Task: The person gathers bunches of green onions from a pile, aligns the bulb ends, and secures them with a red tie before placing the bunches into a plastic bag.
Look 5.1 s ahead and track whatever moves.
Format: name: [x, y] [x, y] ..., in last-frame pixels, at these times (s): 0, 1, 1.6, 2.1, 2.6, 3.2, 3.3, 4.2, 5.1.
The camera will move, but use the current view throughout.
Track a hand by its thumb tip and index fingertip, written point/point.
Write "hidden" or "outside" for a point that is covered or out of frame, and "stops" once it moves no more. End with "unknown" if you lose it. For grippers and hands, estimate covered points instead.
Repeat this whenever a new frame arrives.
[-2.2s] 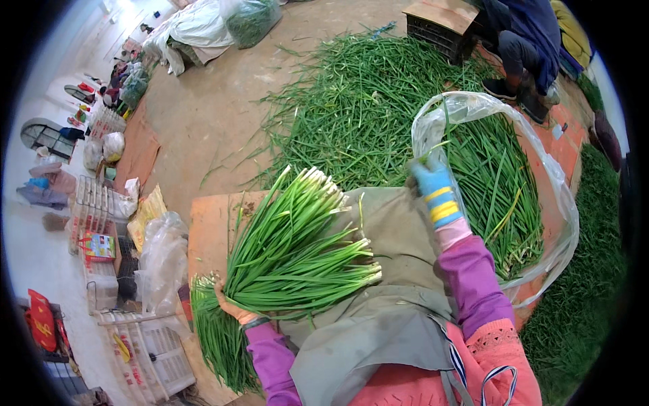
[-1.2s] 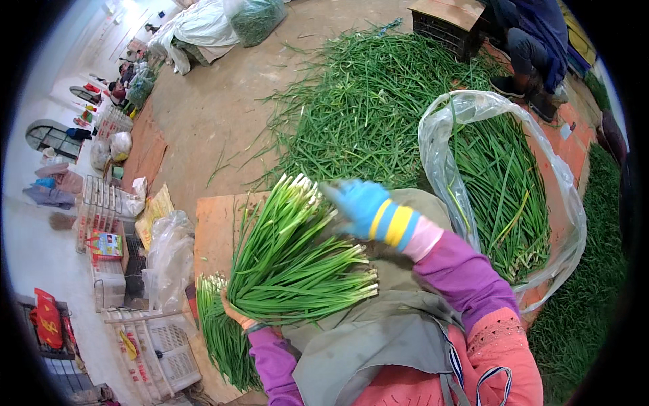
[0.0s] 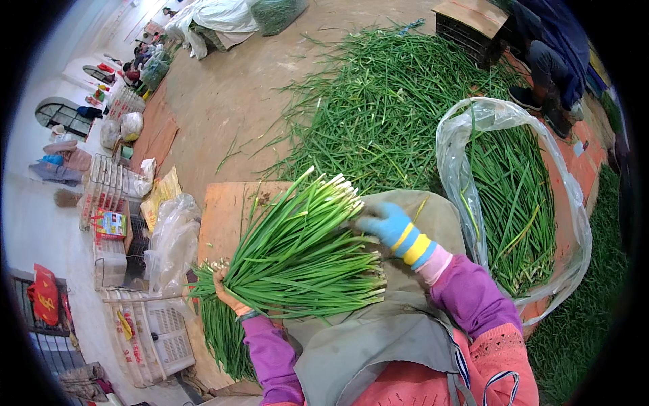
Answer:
left hand: [218, 272]/[223, 278] [221, 270]/[229, 283] [213, 278]/[213, 273] [214, 291]/[222, 288] [222, 272]/[223, 275] [223, 268]/[227, 275] [226, 267]/[227, 268] [213, 273]/[216, 266] [238, 277]/[251, 263]
right hand: [357, 222]/[351, 217] [391, 176]/[393, 134] [341, 238]/[339, 225] [328, 214]/[324, 204] [398, 153]/[404, 140] [345, 185]/[339, 175] [333, 199]/[326, 190] [319, 222]/[320, 218] [427, 145]/[413, 141]

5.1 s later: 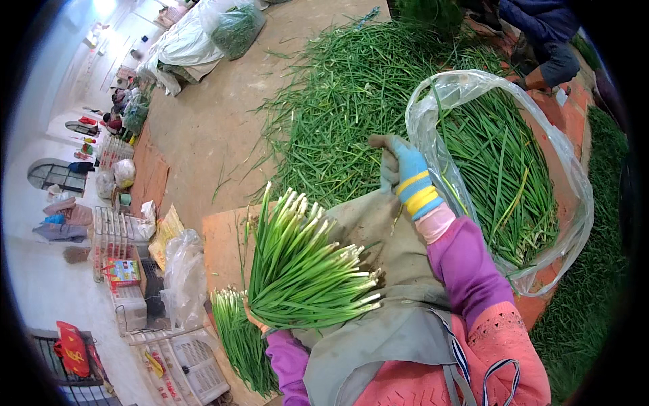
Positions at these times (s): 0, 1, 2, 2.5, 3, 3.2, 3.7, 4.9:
large bunch of green onions: [296, 276] [297, 277] [298, 278] [300, 278] [304, 278] [308, 278] [308, 277] [273, 278]
left hand: [246, 301]/[256, 285] [246, 303]/[255, 288] [250, 304]/[260, 288] [249, 302]/[259, 286] [244, 300]/[252, 294] [245, 296]/[255, 286] [249, 298]/[257, 287] [203, 293]/[212, 290]
right hand: [386, 140]/[373, 139] [304, 206]/[310, 198] [330, 224]/[320, 209] [328, 172]/[328, 154] [283, 180]/[278, 167] [264, 232]/[257, 225] [307, 170]/[309, 150] [323, 290]/[322, 275]

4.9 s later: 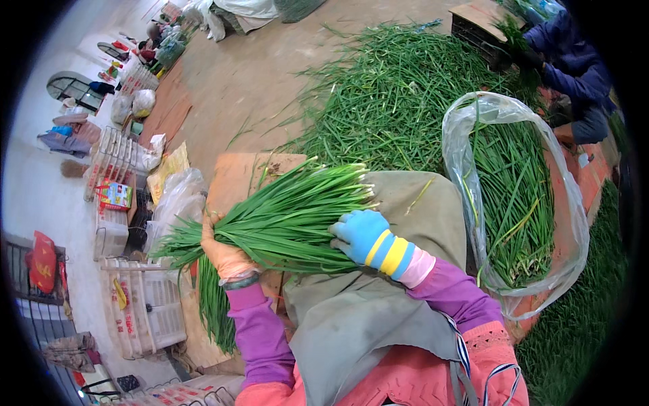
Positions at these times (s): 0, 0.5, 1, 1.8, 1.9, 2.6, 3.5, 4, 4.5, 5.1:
large bunch of green onions: [284, 221] [238, 98] [329, 219] [329, 243] [329, 242] [328, 250] [330, 254] [333, 257] [340, 245] [336, 242]
left hand: [207, 217]/[217, 216] [148, 51]/[159, 44] [292, 285]/[307, 286] [294, 322]/[309, 321] [295, 322]/[310, 321] [300, 326]/[315, 322] [305, 327]/[317, 325] [301, 333]/[322, 322] [300, 326]/[316, 323] [299, 325]/[314, 324]
right hand: [332, 245]/[336, 230] [424, 171]/[410, 170] [449, 166]/[442, 159] [334, 191]/[313, 183] [334, 189]/[317, 184] [321, 199]/[323, 153] [331, 208]/[321, 209] [340, 206]/[337, 203] [352, 210]/[344, 206] [394, 130]/[395, 105]

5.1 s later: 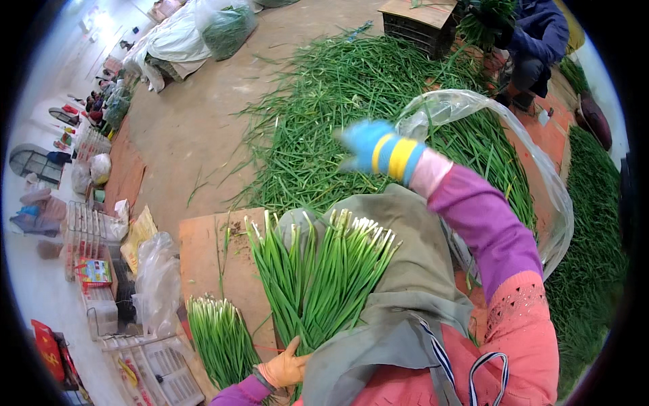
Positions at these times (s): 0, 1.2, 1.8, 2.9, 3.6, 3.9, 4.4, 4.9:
left hand: [306, 373]/[319, 368] [310, 370]/[323, 366] [312, 371]/[326, 365] [316, 374]/[334, 369] [313, 380]/[331, 370] [314, 371]/[328, 366] [311, 367]/[319, 358] [313, 368]/[317, 354]
right hand: [345, 166]/[340, 136] [330, 248]/[333, 230] [327, 241]/[333, 228] [321, 107]/[326, 106] [282, 206]/[289, 202] [348, 92]/[350, 97] [385, 170]/[376, 163] [326, 236]/[323, 225]

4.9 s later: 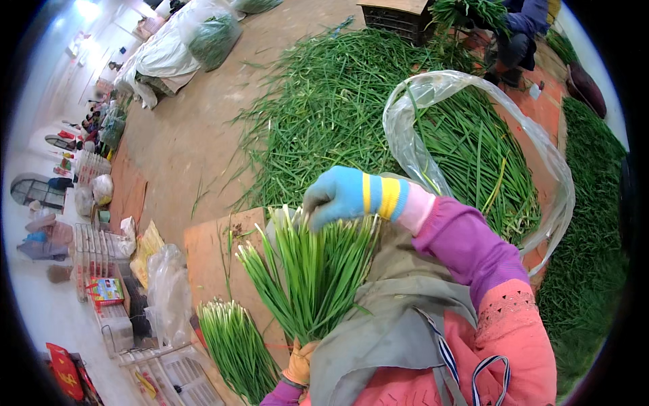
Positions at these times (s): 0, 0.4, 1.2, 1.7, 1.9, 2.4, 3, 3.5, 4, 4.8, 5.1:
right hand: [318, 226]/[315, 216] [362, 165]/[359, 180] [332, 233]/[346, 239] [367, 107]/[363, 112] [360, 214]/[347, 200] [360, 134]/[359, 129] [324, 196]/[321, 192] [331, 213]/[330, 205] [323, 211]/[323, 206] [331, 178]/[331, 147] [327, 231]/[311, 212]

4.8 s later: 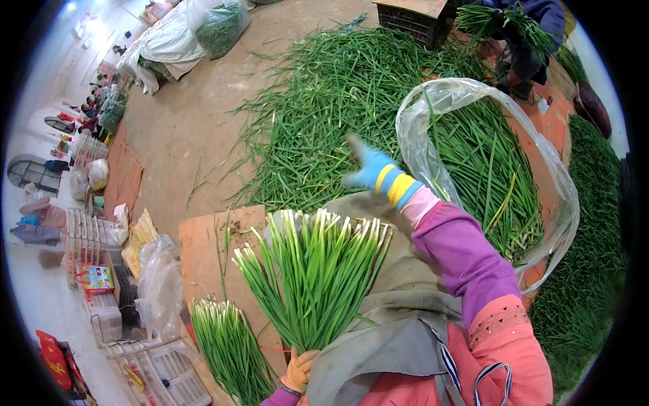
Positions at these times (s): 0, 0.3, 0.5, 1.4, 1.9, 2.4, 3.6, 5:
large bunch of green onions: [311, 282] [312, 284] [313, 284] [316, 285] [317, 286] [317, 284] [313, 281] [297, 289]
left hand: [319, 370]/[324, 362] [320, 370]/[326, 361] [321, 370]/[327, 361] [323, 369]/[334, 362] [322, 366]/[333, 359] [322, 367]/[333, 360] [323, 370]/[329, 361] [269, 357]/[266, 359]
right hand: [342, 180]/[344, 147] [335, 236]/[318, 214] [341, 228]/[326, 210] [309, 224]/[306, 214] [315, 227]/[310, 204] [308, 211]/[302, 201] [309, 149]/[319, 123] [351, 180]/[343, 151]

